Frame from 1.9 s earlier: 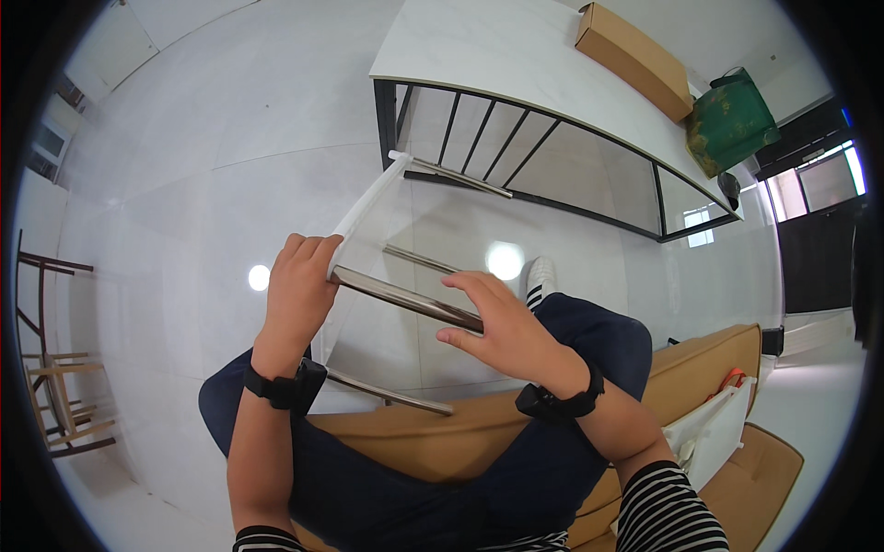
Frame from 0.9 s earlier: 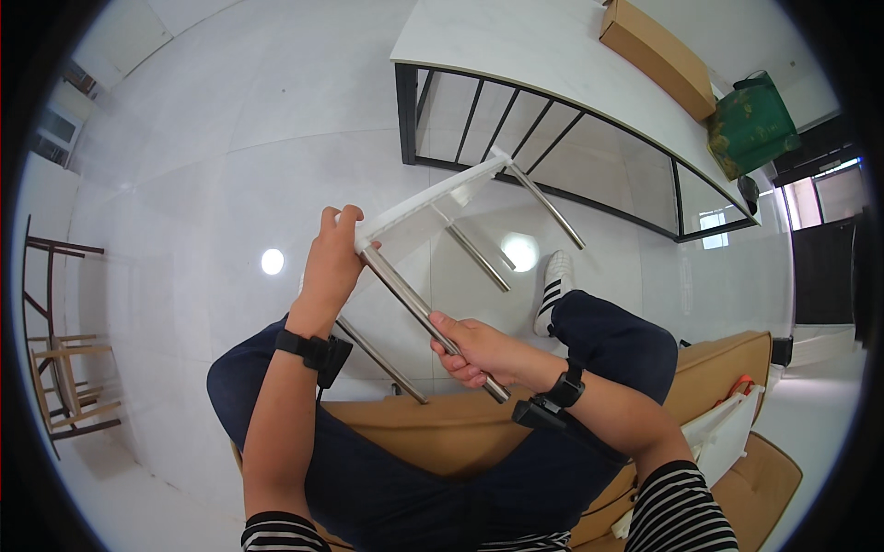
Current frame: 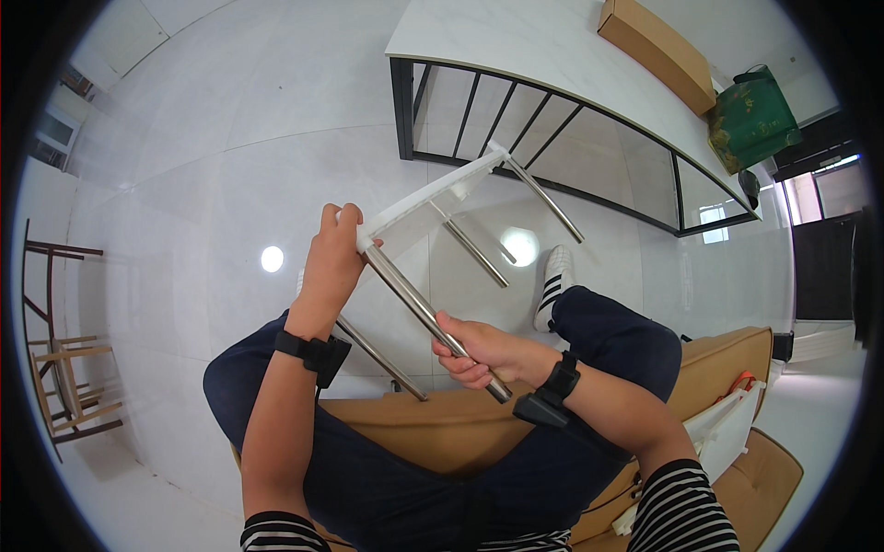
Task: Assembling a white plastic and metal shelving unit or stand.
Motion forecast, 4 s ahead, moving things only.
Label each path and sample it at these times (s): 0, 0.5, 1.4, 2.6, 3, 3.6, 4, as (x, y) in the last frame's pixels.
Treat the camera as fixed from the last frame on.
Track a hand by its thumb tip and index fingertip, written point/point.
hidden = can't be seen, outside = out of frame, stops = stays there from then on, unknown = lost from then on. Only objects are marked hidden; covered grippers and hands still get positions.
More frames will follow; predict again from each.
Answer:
white plastic shelf panel: (407, 235) (408, 234) (419, 228) (417, 226) (415, 229) (396, 227) (349, 243)
shiny metal tube: (437, 323) (437, 323) (439, 327) (437, 328) (435, 326) (559, 265) (726, 381)
shiny metal tube: (383, 360) (383, 359) (390, 357) (391, 355) (389, 353) (386, 370) (415, 373)
shiny metal tube: (477, 254) (479, 252) (490, 251) (492, 251) (492, 251) (475, 253) (441, 259)
shiny metal tube: (546, 199) (547, 197) (555, 197) (556, 200) (557, 199) (531, 184) (465, 158)
left hand: (374, 241)/(356, 223) (375, 240)/(355, 223) (380, 239)/(361, 222) (377, 242)/(356, 226) (379, 240)/(359, 224) (348, 229)/(321, 202) (314, 211)/(288, 187)
right hand: (439, 313)/(452, 355) (443, 338)/(454, 344) (447, 360)/(463, 353) (442, 352)/(456, 369) (441, 356)/(463, 361) (565, 317)/(552, 312) (714, 392)/(725, 386)

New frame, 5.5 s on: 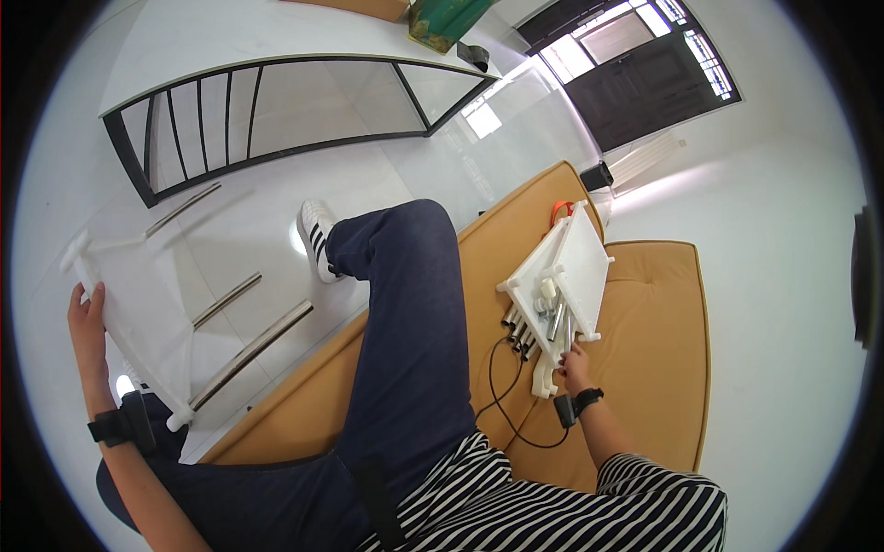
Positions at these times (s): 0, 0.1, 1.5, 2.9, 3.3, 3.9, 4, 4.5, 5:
white plastic shelf panel: (141, 315) (133, 324) (154, 238) (154, 234) (152, 231) (147, 237) (148, 237) stops
shiny metal tube: (251, 353) (241, 359) (217, 339) (216, 325) (214, 321) (205, 335) (207, 335) (210, 342) (208, 334)
shiny metal tube: (228, 299) (221, 307) (196, 315) (211, 302) (213, 299) (210, 305) stops
shiny metal tube: (182, 208) (178, 213) (219, 223) (221, 214) (219, 211) (219, 217) stops
left hand: (99, 286)/(87, 283) (91, 288)/(82, 284) (140, 267)/(134, 280) (138, 259)/(128, 298) (131, 260)/(121, 301) (123, 267)/(113, 308) (123, 267)/(113, 307) (127, 266)/(119, 306) (131, 266)/(121, 305)
right hand: (561, 355)/(561, 343) (557, 343)/(558, 334) (209, 342)/(231, 370) (218, 337)/(241, 325) (216, 335)/(240, 322) (218, 335)/(244, 346) (220, 338)/(247, 341) (221, 361)/(252, 360) (237, 362)/(255, 350)

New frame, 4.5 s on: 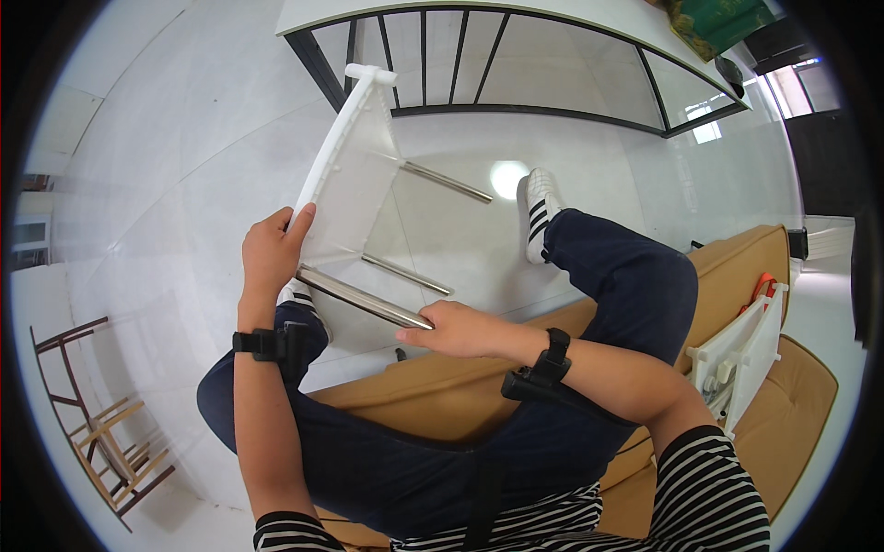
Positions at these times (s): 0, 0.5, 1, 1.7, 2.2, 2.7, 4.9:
shiny metal tube: (394, 313) (396, 312) (396, 315) (397, 317) (399, 310) (400, 311) (747, 384)
shiny metal tube: (407, 273) (406, 275) (403, 275) (406, 276) (405, 277) (403, 278) (420, 286)
left hand: (310, 206)/(289, 241) (314, 208)/(292, 242) (317, 210)/(292, 245) (314, 211)/(291, 246) (317, 207)/(293, 243) (317, 209)/(293, 245) (314, 205)/(294, 210)
right hand: (401, 340)/(434, 344) (420, 353)/(445, 346) (419, 343)/(438, 339) (418, 344)/(439, 342) (415, 335)/(439, 327) (418, 346)/(442, 345) (746, 372)/(745, 376)

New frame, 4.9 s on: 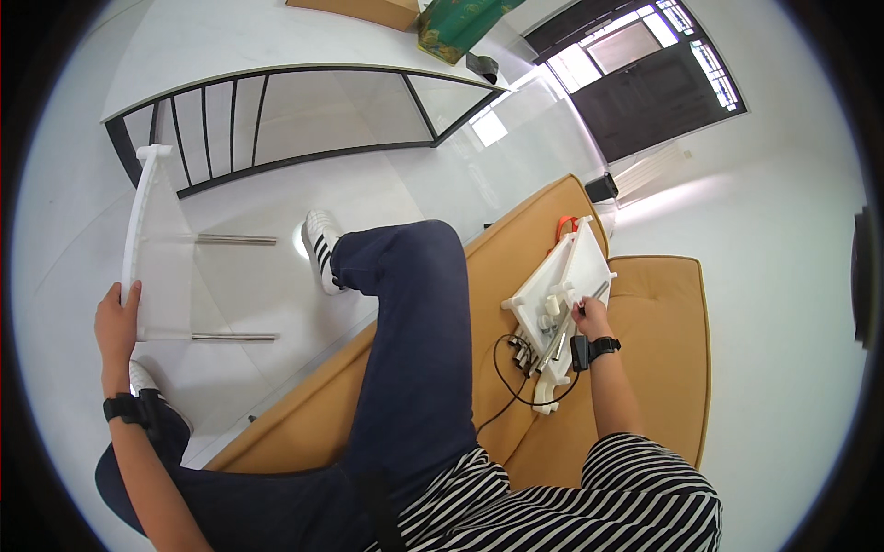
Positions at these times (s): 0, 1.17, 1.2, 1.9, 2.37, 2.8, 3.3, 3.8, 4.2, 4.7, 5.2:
white plastic shelf panel: (160, 255) (142, 353) (140, 356) (120, 353) (135, 347) (151, 317) (162, 261) (128, 292) (133, 287) stops
shiny metal tube: (235, 337) (257, 404) (256, 404) (291, 349) (271, 372) (250, 351) (239, 293) (223, 307) (227, 303) (228, 305) (231, 311)
shiny metal tube: (236, 240) (198, 329) (196, 333) (187, 314) (240, 367) (238, 403) (190, 402) (105, 403) (104, 394) stops
left hand: (134, 282)/(122, 293) (101, 295)/(111, 303) (99, 293)/(110, 300) (56, 290)/(60, 283) (110, 310)/(98, 295) (117, 297)/(123, 291) (155, 305)/(142, 289) (137, 294)/(133, 261) (140, 286)/(138, 252) stops
right hand: (580, 297)/(582, 300) (292, 363)/(278, 338) (287, 361)/(272, 335) (285, 378)/(284, 363) (260, 402)/(257, 382) (234, 373)/(242, 358) (212, 298)/(234, 303) (213, 282)/(210, 320) (213, 275)/(222, 311) (210, 283)/(227, 314) (212, 296)/(233, 319)

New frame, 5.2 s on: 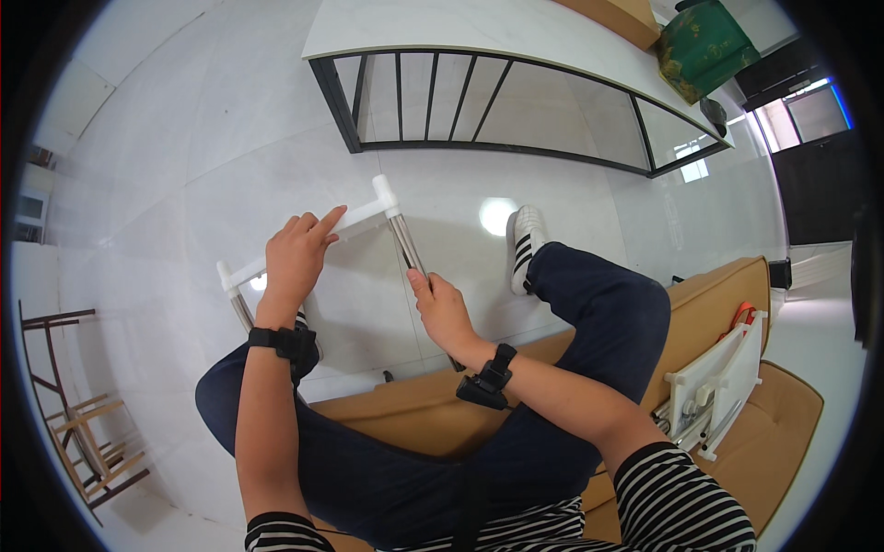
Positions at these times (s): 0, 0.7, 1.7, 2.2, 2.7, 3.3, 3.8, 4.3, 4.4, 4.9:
white plastic shelf panel: (325, 237) (321, 239) (320, 216) (329, 225) (343, 230) (347, 220) (348, 219) (352, 219) (349, 219) (342, 218)
shiny metal tube: (425, 291) (424, 301) (733, 326) (718, 414) hidden hidden hidden hidden hidden hidden
shiny metal tube: (247, 320) (248, 325) (302, 345) (394, 268) (446, 277) (412, 326) (409, 335) (405, 342) (404, 341) (390, 340)
left hand: (333, 237)/(340, 209) (335, 240)/(341, 213) (269, 239)/(257, 221) (295, 241)/(280, 221) (339, 249)/(325, 206) (340, 264)/(342, 226) (339, 261)/(341, 225) (338, 262)/(345, 226) (337, 261)/(343, 224) (320, 254)/(326, 219)
right hand: (411, 272)/(422, 298) (410, 284)/(417, 307) (729, 325)/(733, 317) (708, 414)/(715, 406) (697, 326)/(699, 312) (406, 344)/(422, 331) (406, 349)/(421, 351) (400, 359)/(421, 361) (400, 362)/(422, 365) (382, 357)/(407, 363)

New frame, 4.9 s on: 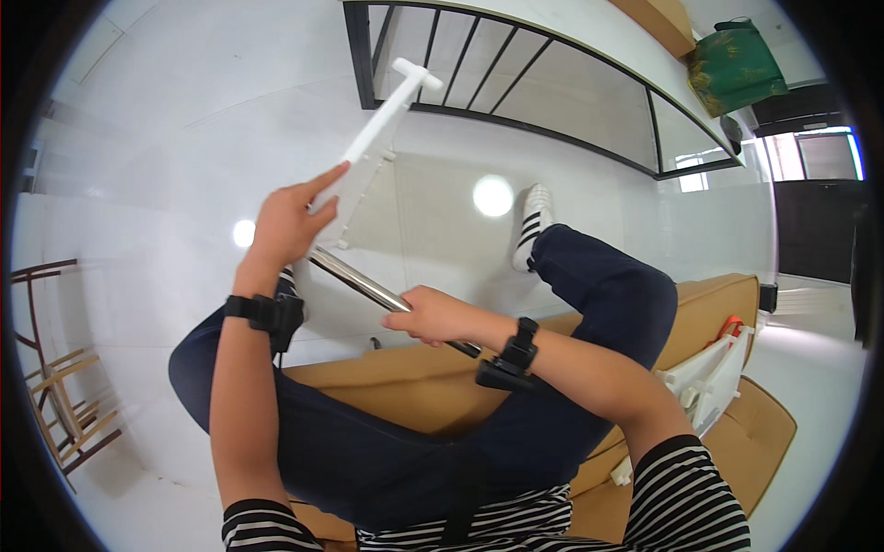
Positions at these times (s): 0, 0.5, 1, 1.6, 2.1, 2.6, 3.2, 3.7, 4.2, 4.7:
white plastic shelf panel: (359, 166) (363, 166) (358, 165) (362, 164) (357, 158) (364, 162) (327, 149) (336, 148) (347, 155) (362, 173)
shiny metal tube: (395, 304) (402, 300) (397, 301) (397, 306) (396, 296) (399, 307) (442, 275) (577, 197) (720, 393) (701, 421)
left hand: (329, 202)/(341, 165) (338, 203)/(349, 165) (332, 202)/(341, 165) (328, 204)/(338, 168) (324, 198)/(332, 161) (333, 204)/(340, 167) (306, 182)/(299, 143) (301, 183)/(301, 136) (304, 191)/(312, 144) (310, 203)/(324, 159)
right hand: (385, 322)/(411, 331) (393, 314)/(417, 313) (388, 320)/(410, 323) (388, 331)/(409, 332) (396, 312)/(414, 302) (389, 324)/(415, 331) (426, 297)/(423, 287) (565, 215)/(578, 194) (701, 402)/(719, 396) (692, 427)/(700, 422)

